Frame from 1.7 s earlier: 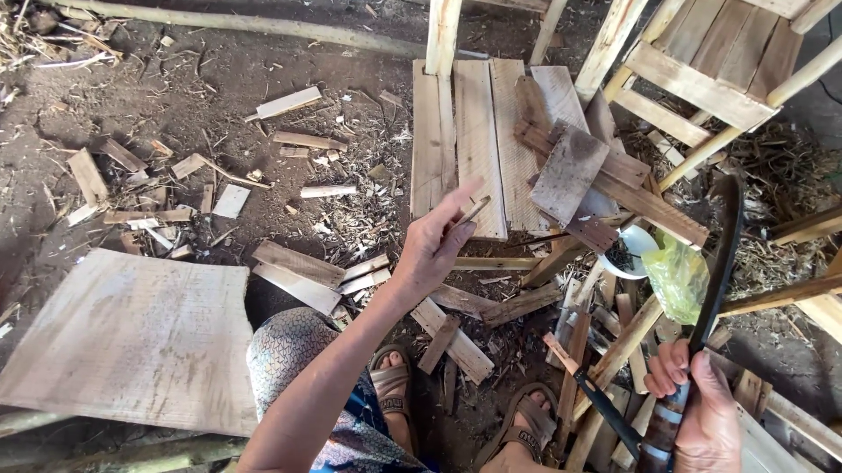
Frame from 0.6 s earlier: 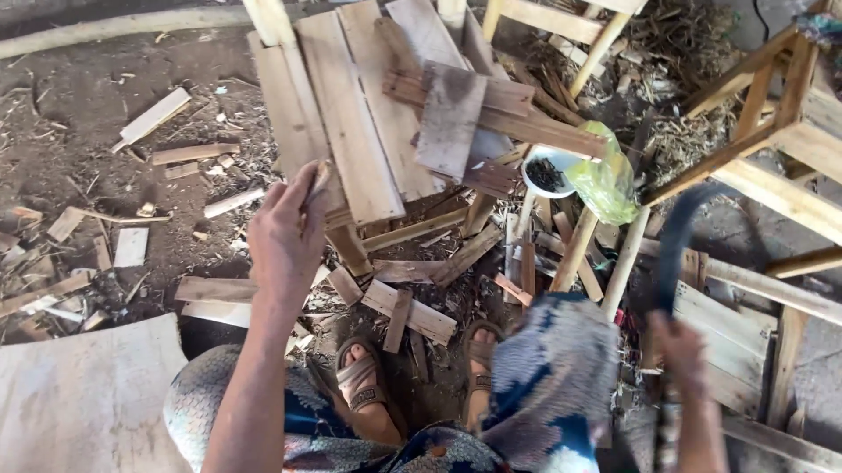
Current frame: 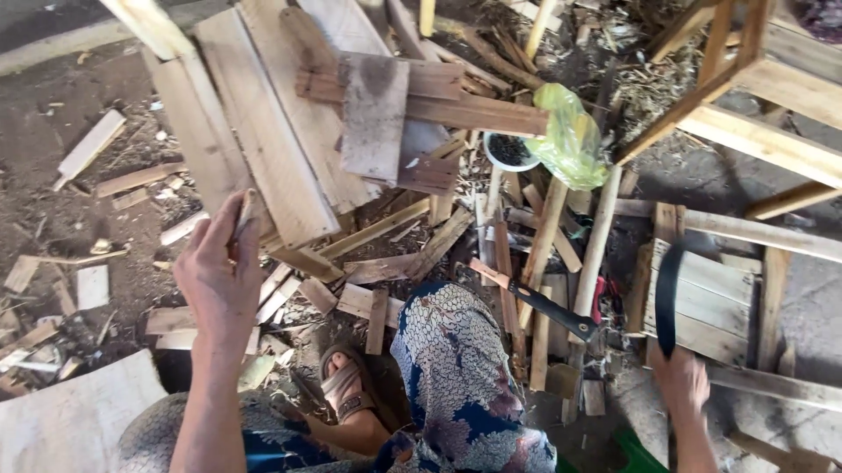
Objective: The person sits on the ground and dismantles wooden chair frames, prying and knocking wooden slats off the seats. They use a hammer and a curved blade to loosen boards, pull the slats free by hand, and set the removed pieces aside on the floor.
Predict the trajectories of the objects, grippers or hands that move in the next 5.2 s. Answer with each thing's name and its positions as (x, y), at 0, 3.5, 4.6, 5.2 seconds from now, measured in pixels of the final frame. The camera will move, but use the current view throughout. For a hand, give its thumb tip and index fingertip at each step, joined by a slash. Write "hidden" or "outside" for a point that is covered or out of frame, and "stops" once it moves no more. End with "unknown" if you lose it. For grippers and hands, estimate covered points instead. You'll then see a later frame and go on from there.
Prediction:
curved dark blade with handle: (667, 296) (659, 221) stops
claw hammer with black grip: (513, 286) (650, 237) (394, 255) (402, 244)
small thin wooden slat: (245, 214) (226, 208) (257, 203) (258, 202)
left hand: (253, 217)/(240, 195) (226, 209)/(230, 180) (254, 210)/(253, 185) (261, 212)/(255, 192)
right hand: (650, 345)/(668, 359) (645, 310)/(617, 279) (342, 265)/(343, 275) (339, 252)/(345, 236)

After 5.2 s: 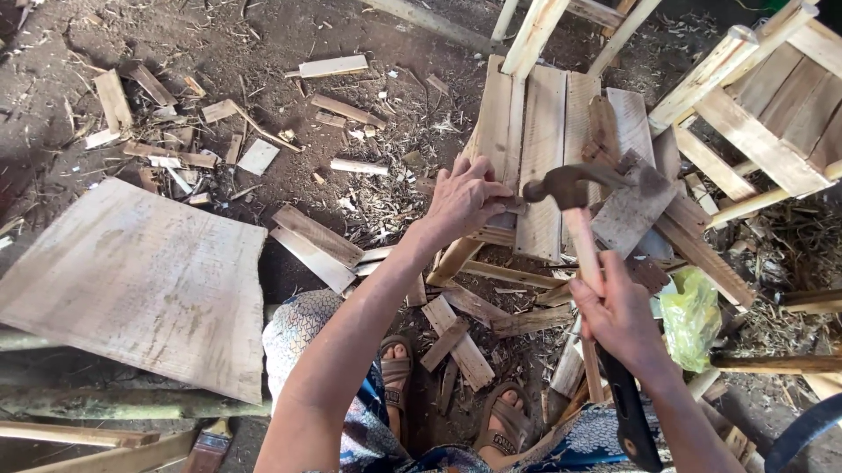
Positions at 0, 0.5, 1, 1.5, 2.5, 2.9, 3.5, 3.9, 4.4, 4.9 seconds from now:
claw hammer with black grip: (600, 309) (613, 295) (634, 311) (660, 339) (708, 306) (789, 317) (837, 305) outside outside outside
small thin wooden slat: (505, 204) (509, 205) (508, 204) (540, 174) (547, 179) (587, 218) (611, 262) (606, 270) (610, 274) (655, 308)
left hand: (502, 211)/(509, 196) (501, 211)/(508, 196) (505, 209)/(509, 192) (525, 178)/(548, 159) (533, 209)/(551, 146) (570, 248)/(601, 190) (596, 283)/(638, 229) (596, 293)/(599, 292) (571, 288)/(592, 280) (656, 329)/(631, 363)
right hand: (575, 283)/(580, 275) (589, 268)/(586, 259) (609, 286)/(597, 269) (641, 326)/(636, 305) (673, 295)/(672, 291) outside/(810, 318) outside/(835, 293) outside outside outside

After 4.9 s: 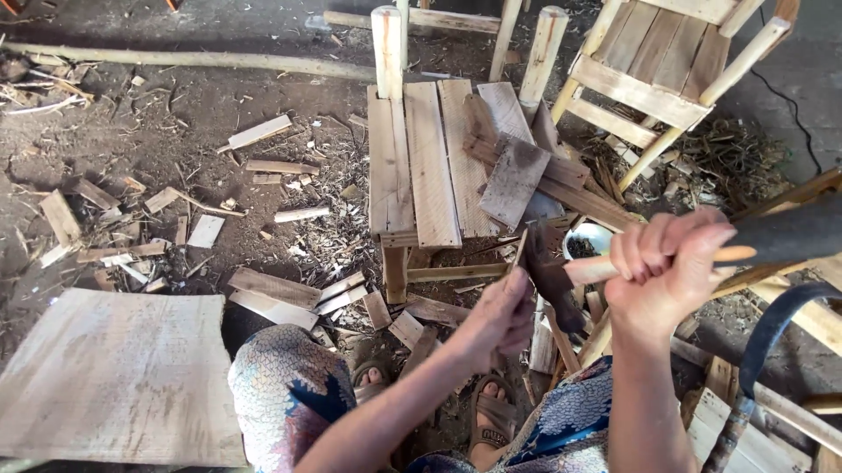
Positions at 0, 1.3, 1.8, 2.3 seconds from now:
claw hammer with black grip: (658, 260) (634, 293) (680, 293) (705, 348)
small thin wooden slat: (518, 255) (504, 305) (515, 295) (533, 305)
left hand: (520, 272)/(517, 309) (497, 325)/(491, 331) (522, 319)/(511, 341) (553, 323)/(534, 354)
right hand: (720, 232)/(674, 262) (675, 243)/(653, 289) (764, 267)/(712, 297) (809, 350)/(737, 365)

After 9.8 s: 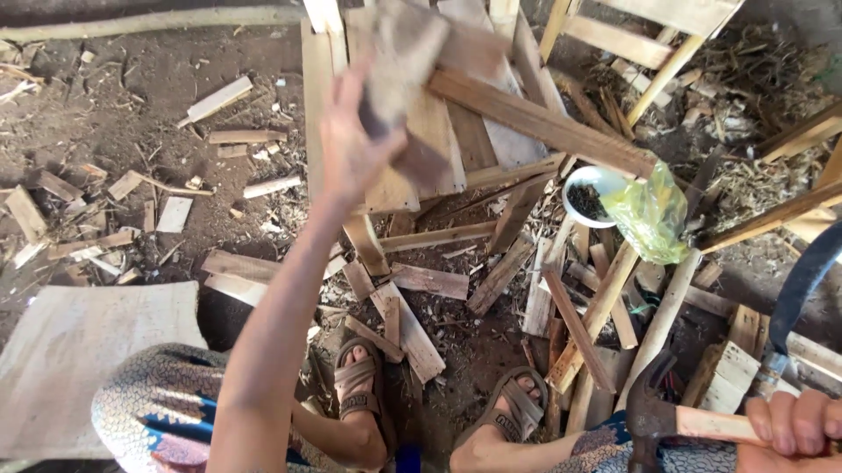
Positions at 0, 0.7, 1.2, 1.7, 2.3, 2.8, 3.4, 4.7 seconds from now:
claw hammer with black grip: (776, 431) (718, 399) (671, 394) (683, 393) (676, 395) (681, 391) (657, 388) (588, 249)
grey board nailed to two brown slats: (401, 66) (608, 287) (572, 281) (554, 271) (560, 330) (572, 309) (539, 270) (491, 151)
left hand: (404, 127)/(376, 57) (580, 350)/(580, 259) (563, 325)/(555, 246) (549, 323)/(536, 246) (562, 374)/(592, 342) (566, 364)/(576, 312) (531, 321)/(511, 238) (458, 210)/(456, 109)
right hand: outside/(830, 437) (706, 351)/(724, 409) (641, 350)/(658, 350) (699, 365)/(650, 330) (669, 356)/(666, 322) (678, 365)/(664, 324) (639, 354)/(632, 342) (548, 247)/(560, 240)

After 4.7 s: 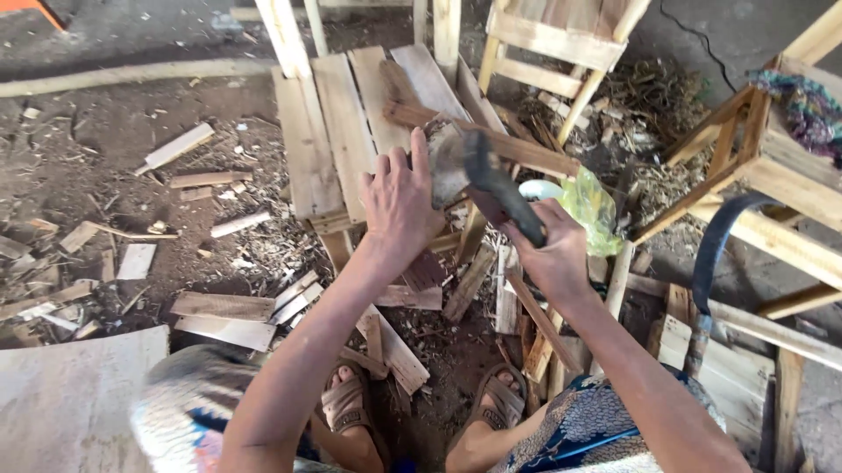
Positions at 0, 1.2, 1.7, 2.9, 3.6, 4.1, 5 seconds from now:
claw hammer with black grip: (533, 234) (404, 79) (411, 104) stops
grey board nailed to two brown slats: (445, 167) (366, 136) (364, 144) (360, 163) (367, 146) (364, 146) (416, 131)
yellow-green plastic bag: (591, 213) (591, 213) (591, 213) (591, 213) (591, 213) (608, 228) (582, 226)
left hand: (425, 214)/(415, 130) (389, 161)/(355, 113) (395, 161)/(382, 114) (409, 164)/(415, 149) (413, 161)/(422, 146) (413, 160)/(424, 142) (433, 178)/(405, 86)
right hand: (501, 234)/(509, 227) (363, 84)/(400, 81) (414, 134)/(412, 126) (429, 118)/(431, 125) (547, 217)/(549, 221) (589, 246)/(598, 233) (427, 185)/(446, 167)

